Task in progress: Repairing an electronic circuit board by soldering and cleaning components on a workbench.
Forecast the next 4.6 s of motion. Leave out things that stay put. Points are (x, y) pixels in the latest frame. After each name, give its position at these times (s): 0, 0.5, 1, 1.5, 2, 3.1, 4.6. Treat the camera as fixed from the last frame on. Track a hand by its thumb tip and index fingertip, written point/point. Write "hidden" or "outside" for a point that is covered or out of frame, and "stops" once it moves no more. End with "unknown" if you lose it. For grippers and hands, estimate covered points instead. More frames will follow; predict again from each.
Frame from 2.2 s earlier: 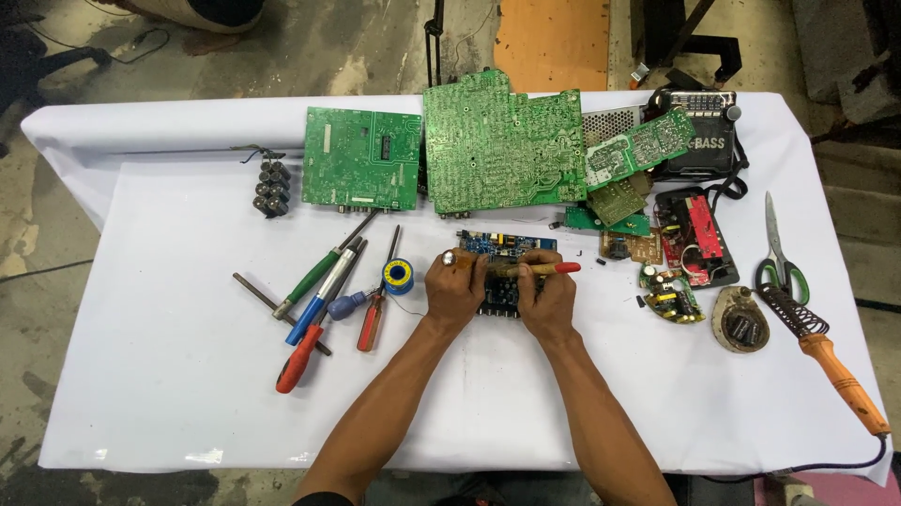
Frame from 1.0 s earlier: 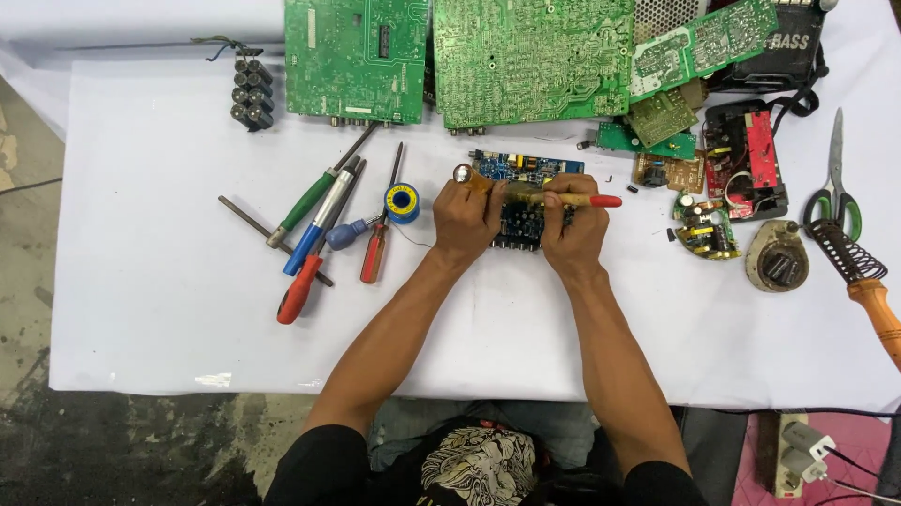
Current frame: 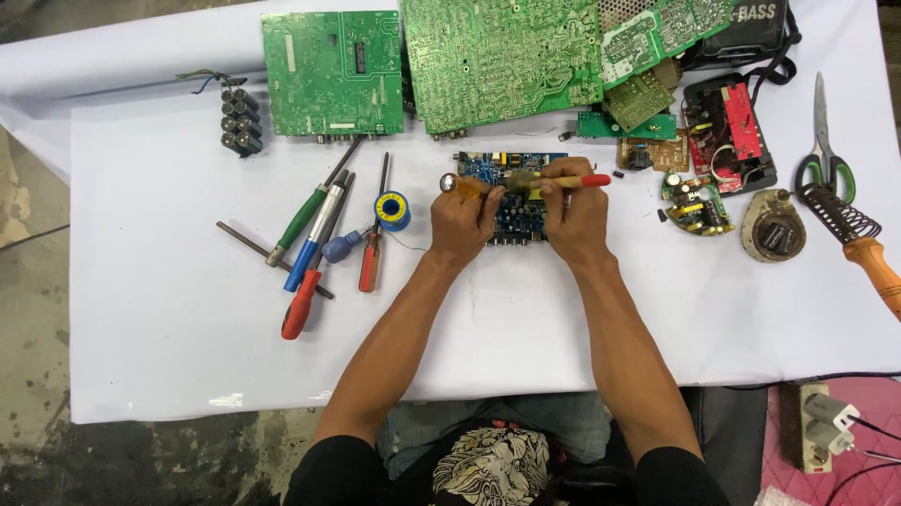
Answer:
paintbrush with red-tipped wooden handle: (559, 181) (558, 185) (553, 171) (558, 175) (536, 190) (521, 213) (535, 191)
amber-handled screwdriver: (467, 187) (461, 183) (442, 175) (429, 175) (433, 159) (440, 155) (438, 169)
left hand: (500, 190)/(490, 202) (498, 184)/(490, 199) (481, 173)/(477, 186) (472, 169)/(468, 180) (469, 170)/(464, 186) stops
right hand: (547, 178)/(550, 176) (549, 178)/(547, 177) (544, 166)/(553, 164) (546, 170)/(543, 169) (523, 185)/(523, 183) (504, 209)/(506, 207) (521, 186)/(530, 186)

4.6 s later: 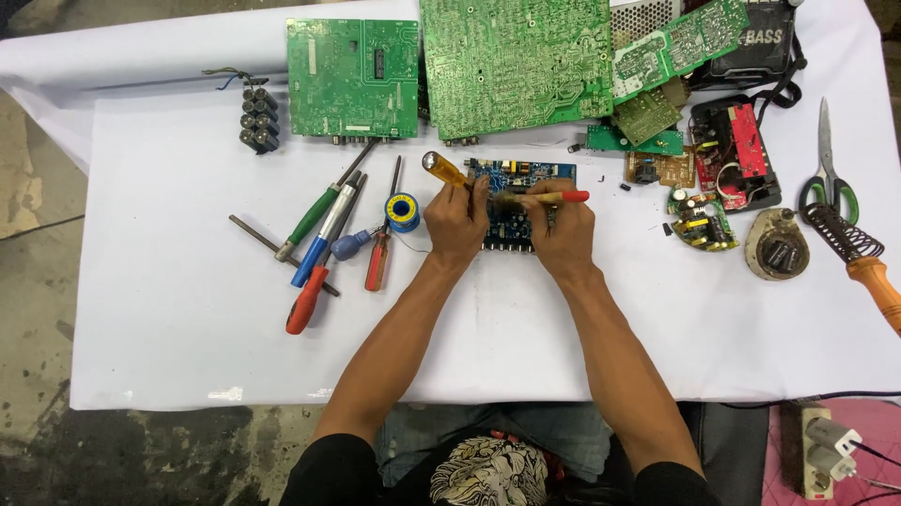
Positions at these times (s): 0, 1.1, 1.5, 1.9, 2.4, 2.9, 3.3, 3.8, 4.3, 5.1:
paintbrush with red-tipped wooden handle: (543, 198) (534, 206) (534, 207) (537, 210) (561, 209) (557, 201) (559, 202) (575, 198) (574, 204) (577, 196)
amber-handled screwdriver: (449, 173) (445, 176) (445, 178) (442, 172) (468, 166) (476, 179) (474, 181) (471, 177) (471, 187) (473, 178)
left hand: (485, 179)/(478, 194) (478, 176)/(471, 190) (480, 176)/(473, 193) (477, 177)/(471, 193) (496, 186)/(486, 206) (503, 189)/(491, 205) stops
right hand: (530, 193)/(539, 193) (519, 203)/(521, 201) (519, 204)/(520, 202) (521, 205)/(523, 204) (551, 201)/(549, 202) (548, 193)/(548, 197) (548, 196)/(545, 202) (563, 190)/(565, 192) (561, 198)/(563, 203) (566, 189)/(564, 192)

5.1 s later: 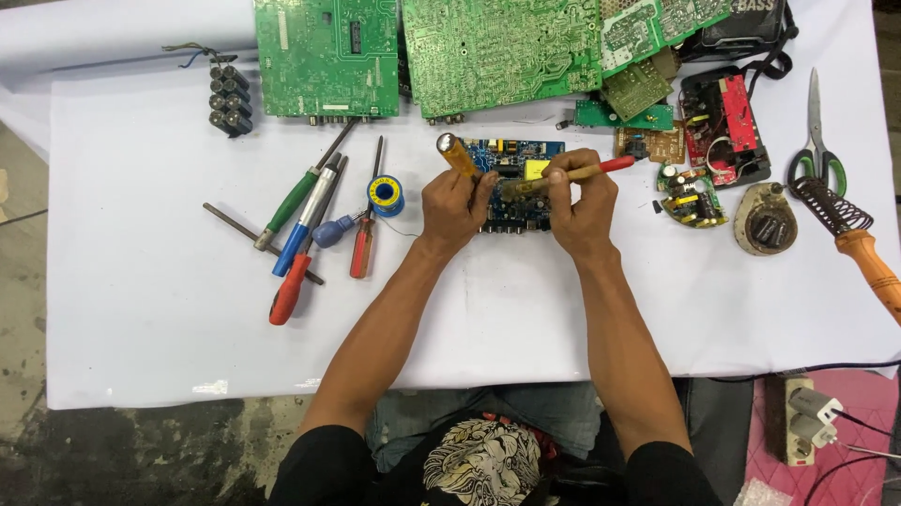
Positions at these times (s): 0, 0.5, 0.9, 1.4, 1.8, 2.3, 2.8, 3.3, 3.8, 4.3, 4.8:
paintbrush with red-tipped wooden handle: (569, 176) (537, 180) (538, 176) (526, 176) (527, 172) (527, 174) (520, 180) (524, 173) (529, 171) (592, 153) (602, 160)
amber-handled screwdriver: (460, 159) (461, 163) (441, 161) (413, 153) (432, 175) (431, 175) (423, 183) (422, 188) (420, 194) (433, 197) (434, 195)
left hand: (492, 175)/(482, 188) (488, 172)/(475, 186) (476, 170)/(467, 183) (463, 165)/(459, 177) (470, 176)/(457, 193) (467, 177)/(454, 189) (463, 170)/(456, 181) (467, 166)/(461, 177) (466, 168)/(464, 171) (476, 174)/(470, 178) (474, 174)/(468, 181)
right hand: (557, 169)/(554, 172) (526, 173)/(528, 177) (525, 169)/(528, 168) (516, 174)/(521, 160) (519, 169)/(524, 155) (522, 170)/(525, 154) (514, 176)/(515, 161) (513, 173)/(516, 162) (518, 170)/(523, 162) (587, 149)/(590, 129) (592, 157)/(594, 140)

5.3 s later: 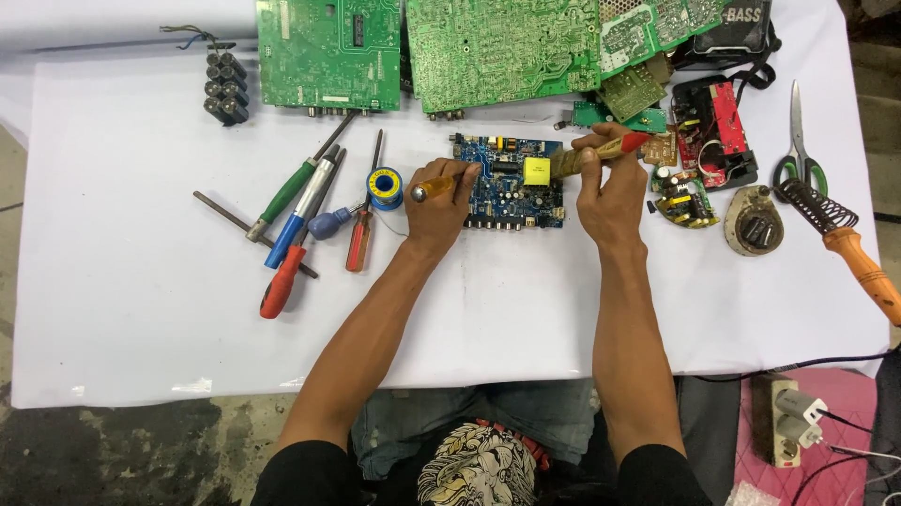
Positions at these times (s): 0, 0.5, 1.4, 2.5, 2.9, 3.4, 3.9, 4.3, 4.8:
paintbrush with red-tipped wooden handle: (600, 152) (543, 171) (524, 174) (535, 165) (540, 164) stops
right hand: (594, 149)/(598, 129) (533, 170)/(536, 149) (513, 172)/(518, 169) (526, 163)/(532, 160) (533, 158)/(537, 156) (540, 155)/(546, 152) (539, 153)/(543, 148) (533, 152)/(541, 147) (537, 153)/(535, 154)

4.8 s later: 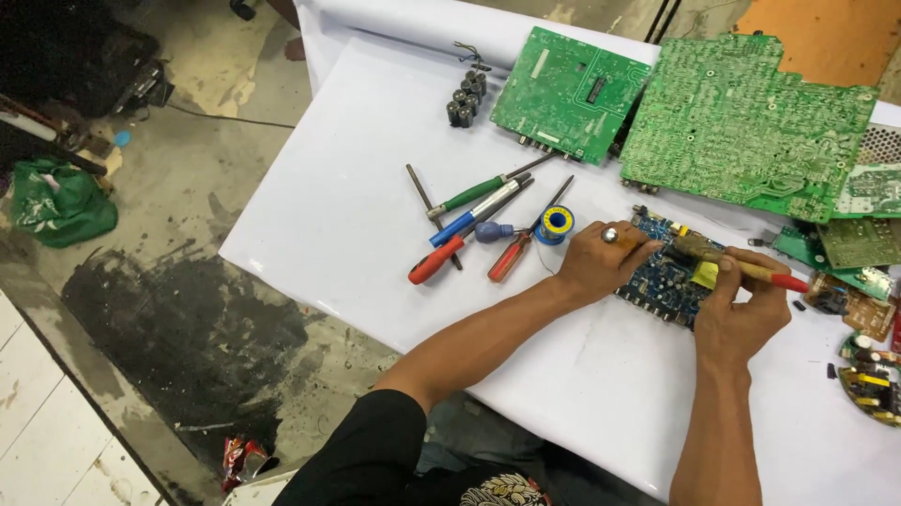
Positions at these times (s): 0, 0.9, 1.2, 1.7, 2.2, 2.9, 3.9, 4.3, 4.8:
paintbrush with red-tipped wooden handle: (739, 264) (739, 265) (751, 268) (729, 271) (740, 273) (731, 278) (735, 279) (726, 277) (727, 278)
amber-handled screwdriver: (626, 240) (622, 246) (611, 241) (607, 235) (593, 229) (601, 234) stops
left hand: (657, 247)/(642, 244) (659, 246)/(643, 247) (658, 243)/(643, 249) (659, 243)/(644, 253) (649, 249)/(638, 258) (654, 257)/(647, 263) (652, 254)/(644, 264) (654, 256)/(650, 263) (654, 257)/(652, 264)
right hand: (734, 256)/(731, 257) (739, 258)/(741, 256) (745, 258)/(752, 258) (717, 264)/(724, 263) (728, 263)/(739, 266) (719, 272)/(726, 270) (721, 270)/(728, 272) (718, 272)/(726, 272) (720, 268)/(731, 265)

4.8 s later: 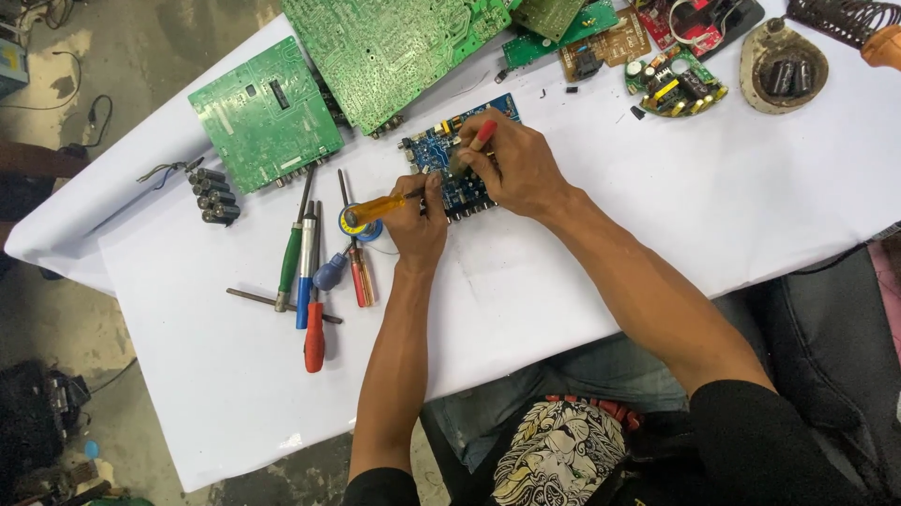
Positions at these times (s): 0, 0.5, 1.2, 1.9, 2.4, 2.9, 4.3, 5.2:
paintbrush with red-tipped wooden handle: (472, 148) (469, 140) (457, 141) (460, 145) (466, 141) (476, 142) (515, 98) (467, 131)
left hand: (430, 175)/(435, 181) (440, 174)/(444, 184) (437, 176)/(439, 183) (436, 175)/(439, 183) (438, 175)/(441, 184) (434, 175)/(432, 190) (408, 166)/(409, 181) (409, 165)/(411, 178)
right hand: (457, 148)/(464, 135) (455, 143)/(458, 130) (451, 146)/(441, 127) (455, 149)/(446, 129) (458, 143)/(449, 126) (466, 144)/(459, 132) (506, 94)/(499, 71) (468, 132)/(464, 125)

